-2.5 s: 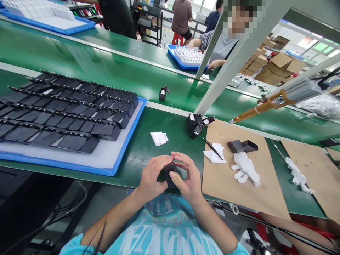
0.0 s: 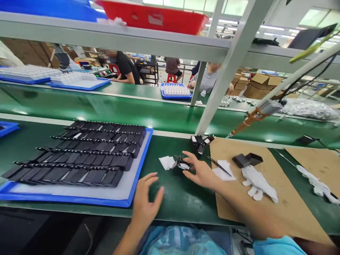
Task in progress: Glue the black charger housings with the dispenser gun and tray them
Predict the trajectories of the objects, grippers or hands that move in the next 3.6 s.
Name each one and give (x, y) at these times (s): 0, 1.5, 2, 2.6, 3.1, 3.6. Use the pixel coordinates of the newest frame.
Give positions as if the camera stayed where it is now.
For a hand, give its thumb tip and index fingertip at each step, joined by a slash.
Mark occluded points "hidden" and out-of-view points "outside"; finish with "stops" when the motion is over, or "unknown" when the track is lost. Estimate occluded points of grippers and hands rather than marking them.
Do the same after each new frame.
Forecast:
black charger housing with white insert: (183, 166) (185, 188) (183, 186) (186, 186) (186, 187) (191, 187)
gold and grey glue dispenser gun: (260, 112) (260, 112) (258, 132) (259, 146) (260, 148) (258, 149)
left hand: (156, 188)/(154, 178) (182, 194)/(179, 182) (182, 192)/(178, 183) (184, 192)/(179, 183) (185, 192)/(180, 184) (191, 191)/(186, 182)
right hand: (184, 171)/(182, 152) (240, 130)/(260, 118) (240, 141)/(235, 136) (228, 167)/(215, 155) (232, 171)/(218, 154) (226, 174)/(212, 162)

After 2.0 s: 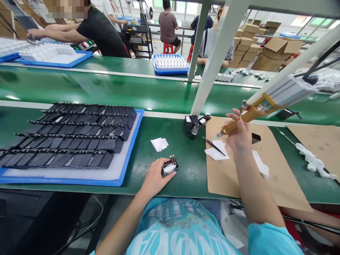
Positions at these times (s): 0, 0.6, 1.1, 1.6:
gold and grey glue dispenser gun: (261, 107) (260, 123) (261, 126) (257, 128)
left hand: (173, 171)/(170, 163) (175, 172)/(170, 163) (176, 171)/(171, 164) (181, 171)/(176, 163)
right hand: (238, 119)/(234, 113) (217, 150)/(205, 136) (221, 155)/(208, 135) (213, 158)/(199, 144)

